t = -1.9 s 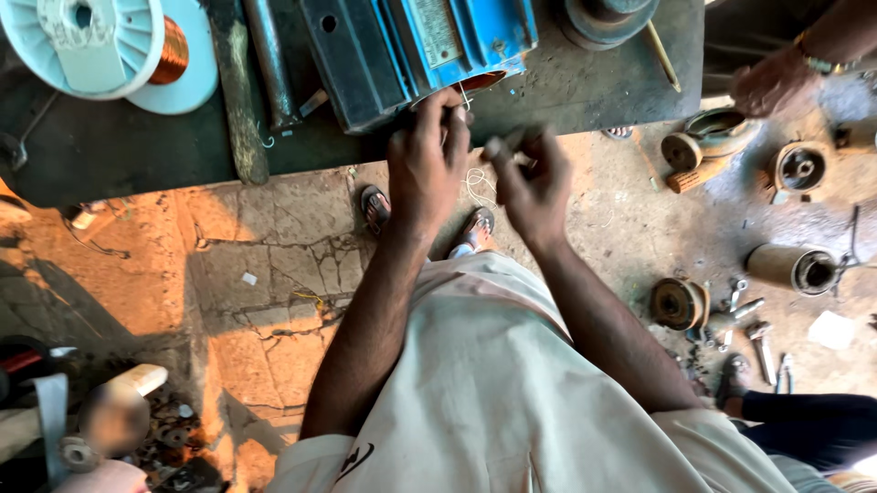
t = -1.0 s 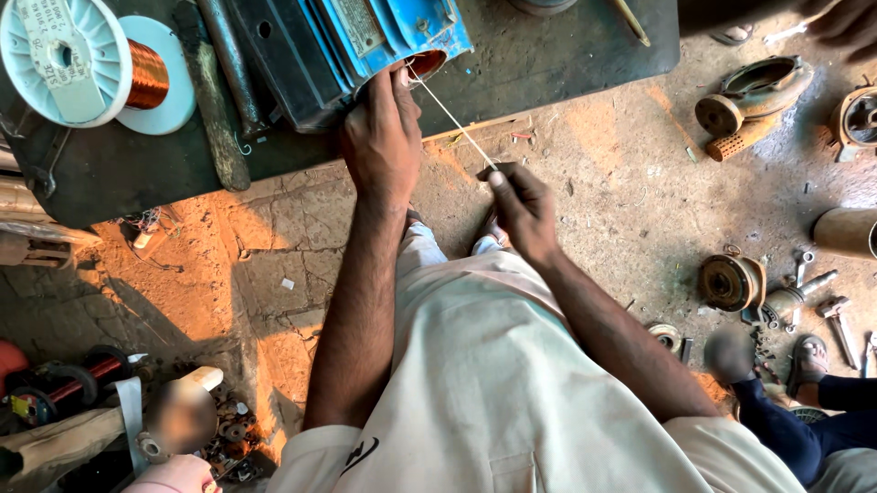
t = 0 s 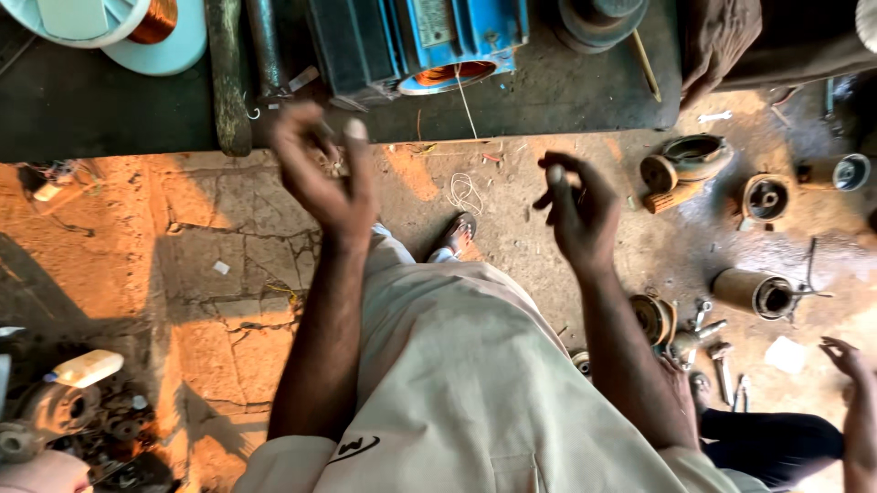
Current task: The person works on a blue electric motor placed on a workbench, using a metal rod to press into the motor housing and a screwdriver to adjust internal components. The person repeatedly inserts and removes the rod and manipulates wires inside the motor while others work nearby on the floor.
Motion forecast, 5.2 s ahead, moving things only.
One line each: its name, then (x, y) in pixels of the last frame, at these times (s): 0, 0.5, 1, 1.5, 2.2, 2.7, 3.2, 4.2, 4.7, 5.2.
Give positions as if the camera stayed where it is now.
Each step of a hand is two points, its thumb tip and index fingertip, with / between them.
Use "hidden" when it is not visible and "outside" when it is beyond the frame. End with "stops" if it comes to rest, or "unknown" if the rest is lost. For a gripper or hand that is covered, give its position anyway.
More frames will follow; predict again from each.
blue electric motor: (418, 38) (418, 38) (418, 38) (418, 38) (530, 24) (543, 34) (548, 37) (547, 60) (547, 64) (544, 31)
left hand: (355, 119)/(323, 100) (339, 96)/(294, 28) (293, 89)/(269, 40) (384, 90)/(363, 76) (458, 65)/(384, 6) (471, 83)/(394, 17) (477, 88)/(398, 17) (475, 116)/(394, 46) (481, 115)/(406, 49) (474, 96)/(429, 37)
right hand: (550, 171)/(545, 158) (573, 60)/(583, 37) (522, 47)/(528, 30) (510, 42)/(551, 15) (583, 53)/outside (543, 86)/(544, 61) (551, 88)/(543, 100) (544, 103)/(546, 101) (550, 102)/(550, 107) (554, 110)/(573, 94)

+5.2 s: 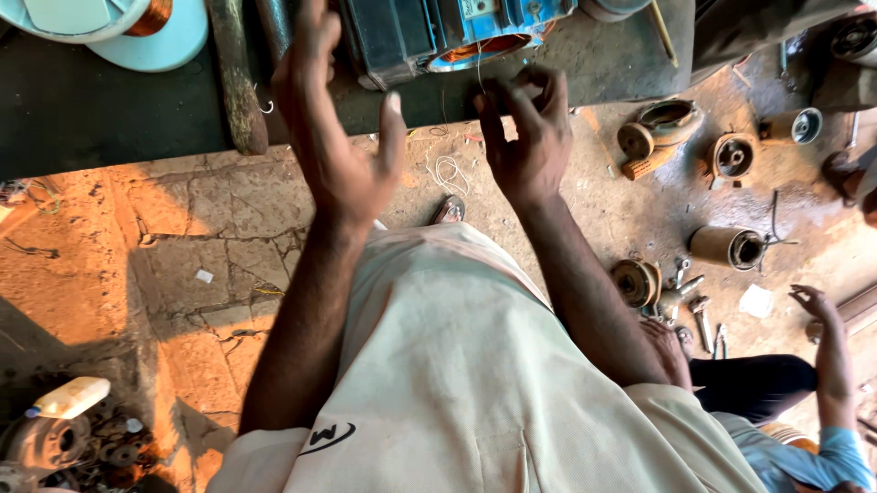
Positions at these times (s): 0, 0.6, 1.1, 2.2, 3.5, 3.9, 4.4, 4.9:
blue electric motor: (456, 30) (456, 30) (456, 30) outside outside outside outside outside
white binding string: (480, 71) (480, 71) (480, 71) (462, 83) (435, 85) (471, 57) (436, 57) (409, 70)
left hand: (390, 94)/(328, 43) (371, 54)/outside (376, 56)/outside (461, 10)/(451, 4) (413, 20)/(413, 18) (420, 29)/(427, 29) (410, 41)/(404, 24) (395, 51)/(391, 51)
right hand: (479, 98)/(493, 81) (474, 80)/(487, 39) (475, 84)/(486, 46) (465, 126)/(470, 121) (432, 150)/(417, 167) (557, 112)/(508, 81) (453, 88)/(461, 105) (423, 100)/(415, 127)

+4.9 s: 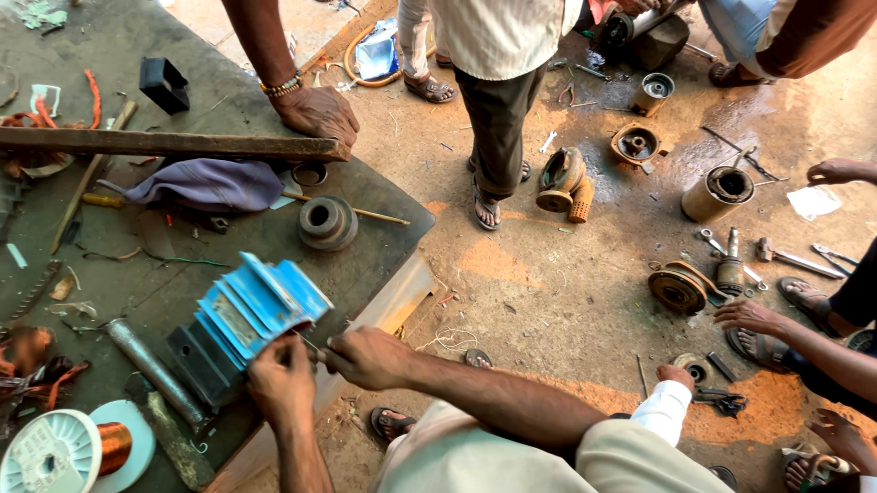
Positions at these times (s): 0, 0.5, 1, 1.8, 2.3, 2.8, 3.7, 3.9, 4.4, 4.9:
blue electric motor: (249, 326) (253, 333) (274, 332) (329, 298) (316, 307) (301, 318) (281, 324) (266, 328) (299, 328) (311, 309)
white binding string: (310, 345) (321, 354) (339, 368) (380, 327) (358, 322) (356, 320) (343, 349) (335, 352) (352, 338) (368, 324)
left hand: (297, 342)/(298, 341) (308, 354)/(311, 358) (298, 342)/(301, 344) (378, 340)/(378, 334) (356, 340)/(354, 338) (348, 316)/(335, 315) (305, 323)/(305, 334) (292, 318)/(297, 326) (324, 332)/(334, 332) (302, 347)/(237, 337)
right hand: (323, 357)/(338, 371) (338, 369)/(354, 370) (364, 369)/(364, 377) (432, 344)/(420, 337) (440, 300)/(413, 271) (367, 339)/(377, 331) (343, 350)/(347, 350) (337, 349)/(345, 364) (414, 382)/(392, 362) (364, 311)/(355, 294)

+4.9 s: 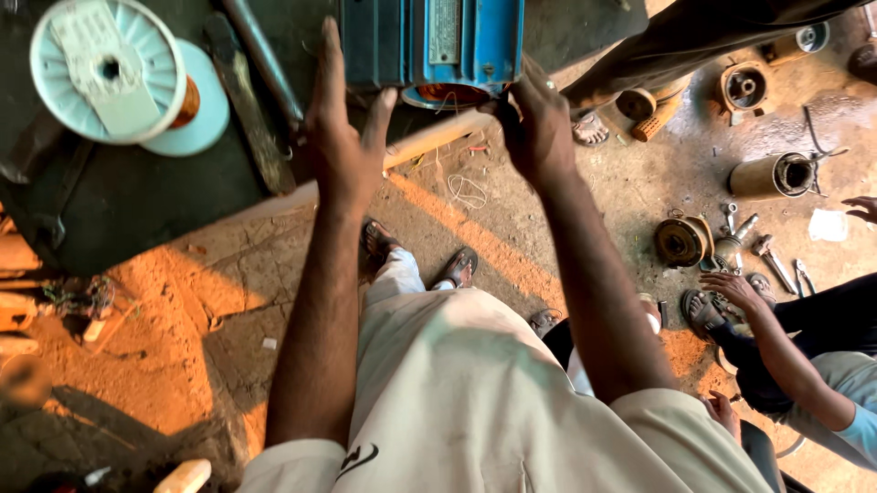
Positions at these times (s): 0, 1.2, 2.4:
blue electric motor: (432, 44) (460, 25) (444, 56)
left hand: (393, 90)/(329, 28) (459, 77)/outside (427, 75)/outside
right hand: (479, 86)/(484, 56) (439, 169)/(500, 86) (440, 180)/(490, 91)

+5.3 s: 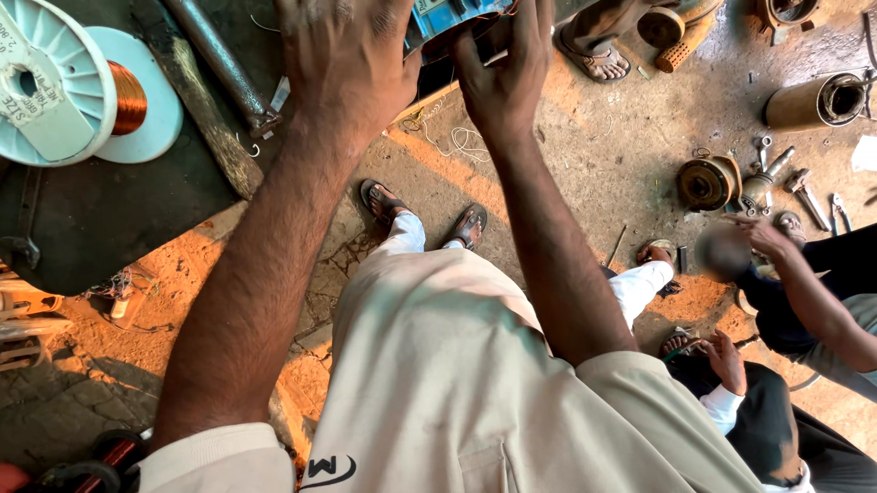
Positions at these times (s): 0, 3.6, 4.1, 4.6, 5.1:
blue electric motor: (436, 19) (395, 21) (416, 11) (410, 21) (373, 21)
left hand: (412, 45)/outside (372, 49)/outside (368, 52)/outside (360, 54)/outside (357, 58)/outside
right hand: (466, 19)/outside (405, 61)/(416, 22) (425, 53)/(421, 38) (430, 59)/(431, 41) (386, 54)/(390, 34)

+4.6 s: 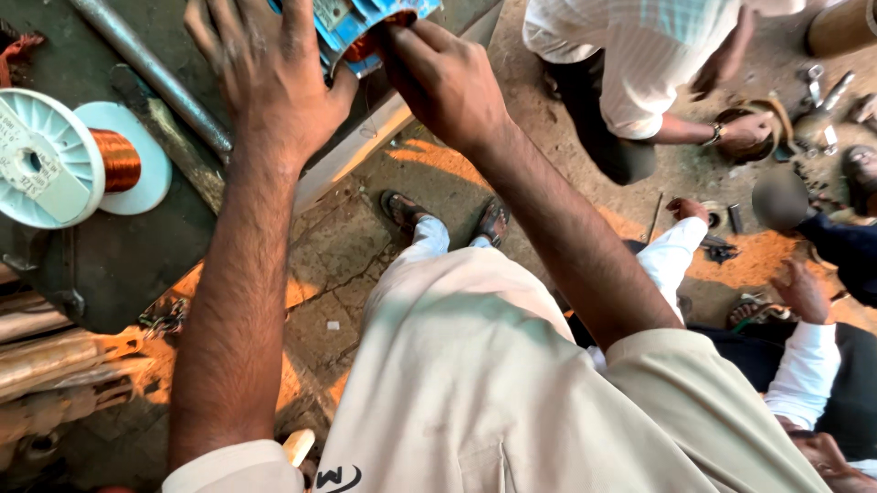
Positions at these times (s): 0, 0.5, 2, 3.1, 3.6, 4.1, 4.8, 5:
blue electric motor: (356, 25) (330, 34) (322, 44) (350, 31) (359, 32) outside stops
wooden-handled hammer: (171, 137) (171, 137) (171, 137) (171, 137) (171, 137) (171, 137) (194, 138) (220, 193)
right hand: (385, 57)/(381, 39) (352, 62)/(352, 43) (342, 66)/(333, 44) (383, 40)/(365, 18) (383, 43)/(380, 32) (441, 113)/(418, 71) (237, 121)/(187, 55) (248, 120)/(193, 39)

